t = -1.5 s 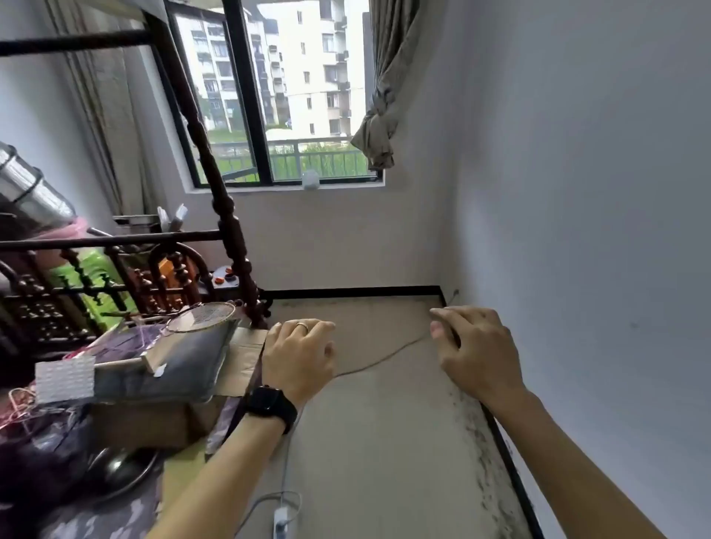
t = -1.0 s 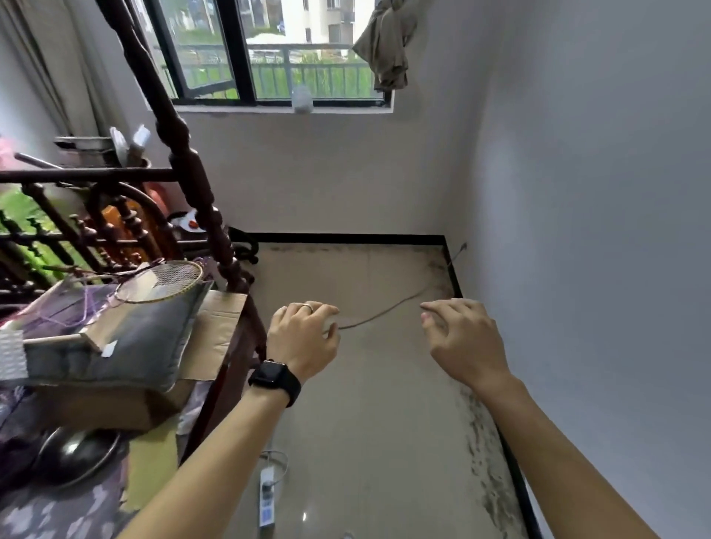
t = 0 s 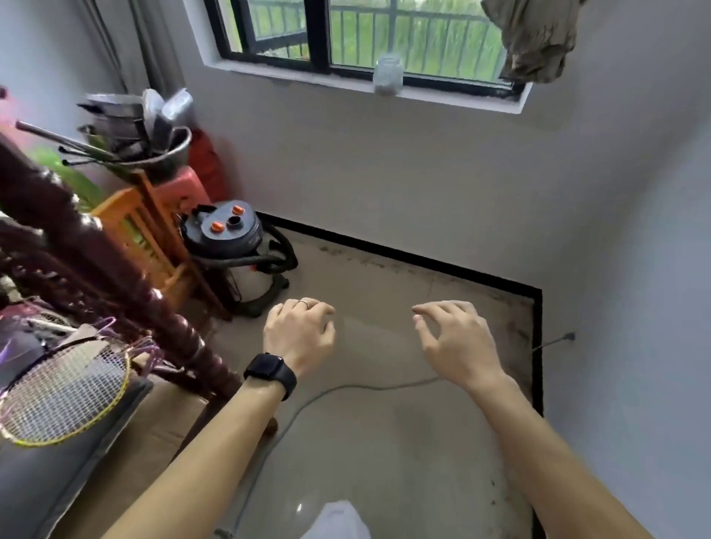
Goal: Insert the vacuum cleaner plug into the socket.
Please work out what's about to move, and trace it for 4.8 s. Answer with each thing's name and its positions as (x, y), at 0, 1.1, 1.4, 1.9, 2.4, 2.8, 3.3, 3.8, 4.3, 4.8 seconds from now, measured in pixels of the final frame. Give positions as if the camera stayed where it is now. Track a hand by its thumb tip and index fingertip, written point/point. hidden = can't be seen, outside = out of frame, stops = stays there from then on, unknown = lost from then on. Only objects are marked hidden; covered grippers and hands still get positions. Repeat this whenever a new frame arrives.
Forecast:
grey canister vacuum cleaner: (228, 244) (228, 244) (228, 244) (228, 244) (226, 237) (230, 238) (242, 239) (258, 245) (276, 278) (294, 315)
black power cord with plug: hidden hidden hidden (172, 239) (172, 239) (174, 234) (196, 228) (232, 252) (257, 285) (295, 323)
black ribbed suction hose with nozzle: (272, 258) (272, 258) (272, 258) (272, 258) (272, 258) (276, 262) (294, 257) (316, 261) (339, 282) (352, 296)
left hand: (328, 321)/(332, 312) (242, 172)/(241, 172) (223, 177)/(221, 178) (198, 193)/(183, 195) (192, 227)/(173, 244) (187, 224)/(191, 234) (214, 217)/(211, 223) (239, 237)/(240, 242) (265, 267)/(262, 277) (296, 302)/(297, 316)
right hand: (419, 317)/(412, 311) (286, 154)/(283, 156) (265, 151)/(263, 154) (231, 176)/(235, 179) (205, 204)/(218, 212) (208, 217)/(212, 213) (221, 218)/(226, 214) (241, 223)/(244, 217) (259, 259)/(260, 253) (281, 299)/(273, 294)

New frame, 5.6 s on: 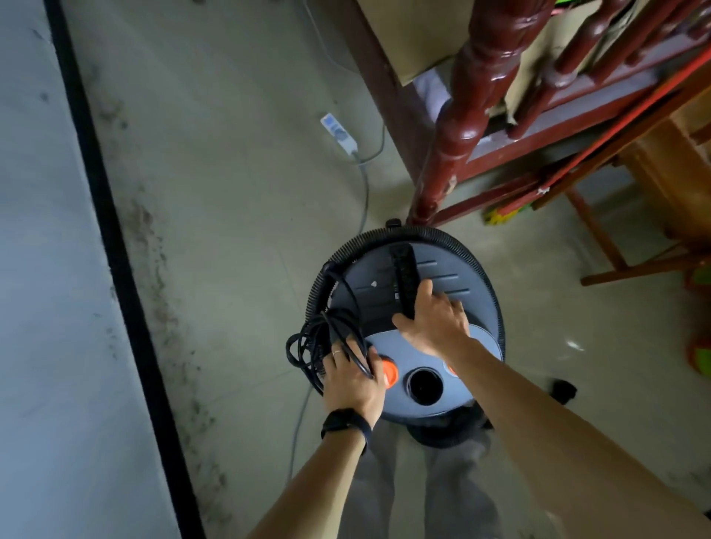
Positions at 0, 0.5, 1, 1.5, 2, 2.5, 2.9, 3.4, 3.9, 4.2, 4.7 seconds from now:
black power cord with plug: (325, 345) (283, 314) (53, 432) hidden outside outside outside outside outside outside outside
black ribbed suction hose with nozzle: (444, 431) (425, 453) (298, 141) stops
left hand: (373, 354)/(354, 345) (282, 327)/(281, 334) outside/(22, 445) unknown
right hand: (396, 313)/(423, 291) (379, 328)/(413, 302) outside/(186, 350) unknown

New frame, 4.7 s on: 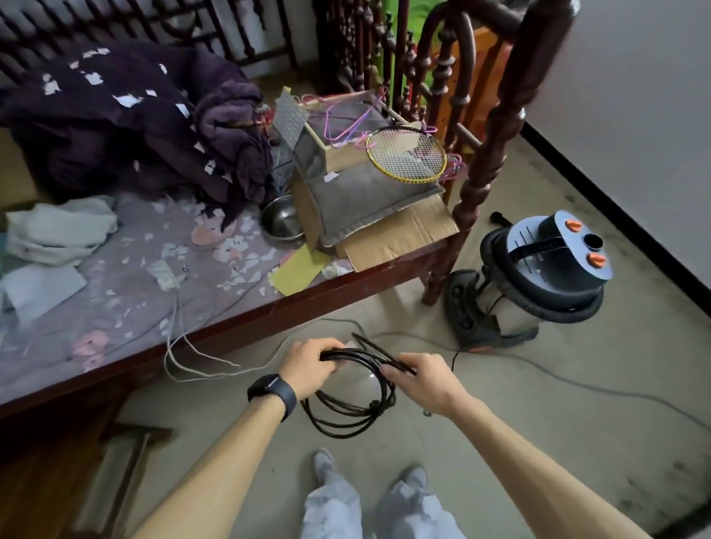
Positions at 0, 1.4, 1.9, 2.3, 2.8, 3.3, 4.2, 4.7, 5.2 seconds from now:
black power cord with plug: (350, 391) (330, 355) (322, 347) (328, 342) (318, 341) (316, 341) (314, 339) (318, 335) (322, 332)
left hand: (345, 358)/(348, 358) (316, 362)/(314, 377) (317, 348)/(314, 355) (320, 345)/(315, 342) (306, 340)/(305, 343) (296, 338)/(305, 336) (300, 350)/(303, 351) (307, 353)/(309, 350) (322, 356)/(314, 349)
right hand: (383, 363)/(396, 382) (377, 331)/(372, 330) (343, 334)/(341, 338) (376, 338)/(384, 335) (360, 315)/(360, 311) (326, 357)/(323, 361) (339, 315)/(342, 317) (331, 338)/(330, 343) (326, 342)/(330, 351)

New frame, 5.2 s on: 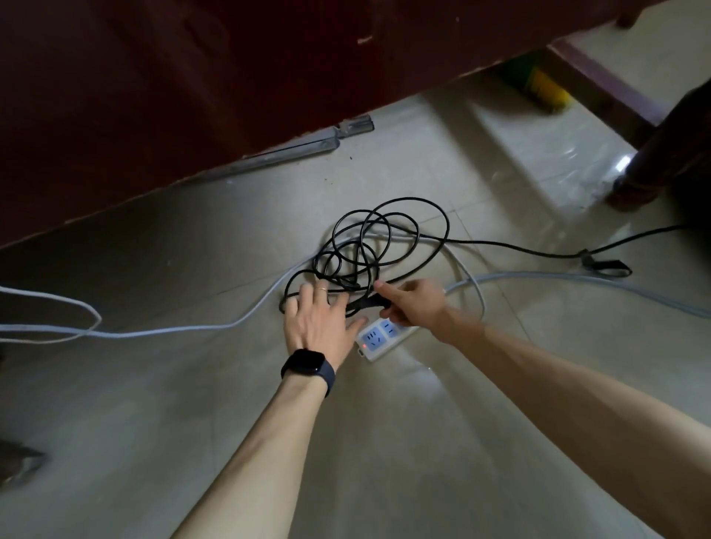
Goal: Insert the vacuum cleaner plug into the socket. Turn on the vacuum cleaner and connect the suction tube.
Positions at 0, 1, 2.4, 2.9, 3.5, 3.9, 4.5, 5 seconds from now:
black power cord with plug: (364, 253) (359, 262) (365, 264) (356, 261) (358, 261) (351, 263) (362, 246) (362, 246)
white power strip: (391, 330) (398, 322) (400, 324) (399, 317) (376, 323) (362, 325) stops
left hand: (363, 314)/(344, 296) (353, 338)/(351, 335) (365, 337)/(371, 326) (363, 332)/(370, 322) (338, 323)/(343, 321) (324, 329)/(329, 326) (410, 275)/(405, 259) unknown
right hand: (374, 279)/(383, 304) (398, 321)/(403, 292) (398, 330)/(402, 297) (401, 333)/(402, 298) (406, 364)/(390, 304) (398, 375)/(374, 308) (482, 296)/(463, 278) unknown

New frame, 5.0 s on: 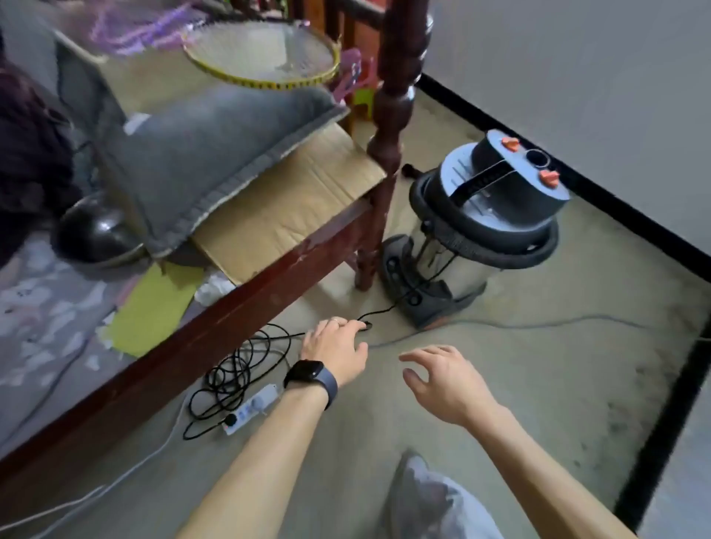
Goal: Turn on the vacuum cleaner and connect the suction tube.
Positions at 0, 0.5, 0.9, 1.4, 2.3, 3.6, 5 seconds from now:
black ribbed suction hose with nozzle: (472, 247) (472, 247) (472, 247) (472, 247) (472, 247) (532, 253) (653, 55)
left hand: (363, 340)/(363, 320) (559, 274)/(554, 243) (665, 196)/(646, 179) (699, 116)/(681, 109) (605, 118)/(591, 124) (637, 108)/(626, 113) outside
right hand: (404, 368)/(397, 354) outside outside outside (651, 132)/(635, 143) (637, 167)/(635, 165) outside

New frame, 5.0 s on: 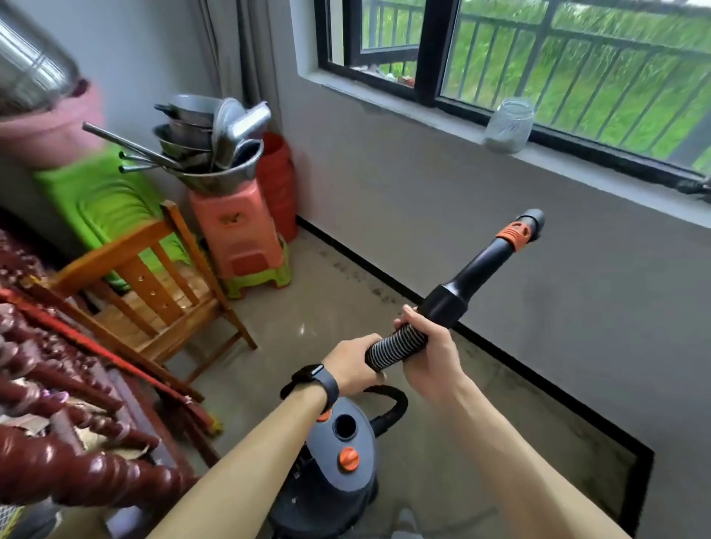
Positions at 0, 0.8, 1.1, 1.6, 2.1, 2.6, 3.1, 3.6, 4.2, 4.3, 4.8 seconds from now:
black ribbed suction hose with nozzle: (428, 317) (444, 299) (448, 266) (429, 295) (358, 359) (329, 387) (331, 389) (331, 391) (332, 390) (334, 391) (335, 402)
left hand: (383, 379)/(386, 357) (419, 353)/(414, 325) (437, 304)/(433, 289) (398, 337)/(380, 325) (329, 429)/(298, 435) (313, 443)/(290, 446) (314, 435)/(288, 435) (310, 412)/(309, 434) (319, 422)/(310, 431) (325, 442)/(307, 452) (338, 459)/(345, 482)
right hand: (402, 309)/(411, 312) (459, 250)/(473, 260) (452, 212)/(455, 220) (406, 261)/(409, 254) (348, 372)/(356, 367) (320, 400)/(327, 396) (320, 405)/(325, 399) (321, 406)/(327, 401) (322, 404)/(327, 399) (325, 404)/(331, 400) (329, 417)/(335, 411)

